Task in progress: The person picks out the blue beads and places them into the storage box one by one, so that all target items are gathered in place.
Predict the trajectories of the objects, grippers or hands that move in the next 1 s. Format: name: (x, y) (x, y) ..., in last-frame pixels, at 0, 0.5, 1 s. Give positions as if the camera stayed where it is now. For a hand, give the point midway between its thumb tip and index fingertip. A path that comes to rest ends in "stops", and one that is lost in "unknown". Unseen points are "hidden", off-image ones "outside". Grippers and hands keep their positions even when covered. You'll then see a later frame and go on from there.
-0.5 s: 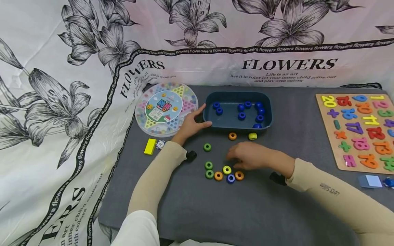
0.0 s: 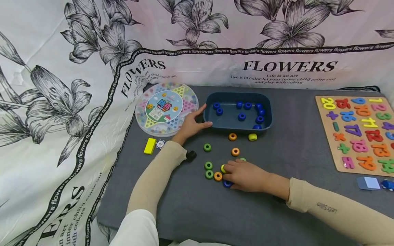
blue ring bead: (227, 183) (226, 177) (246, 102)
right hand: (230, 184) (226, 176) (242, 110)

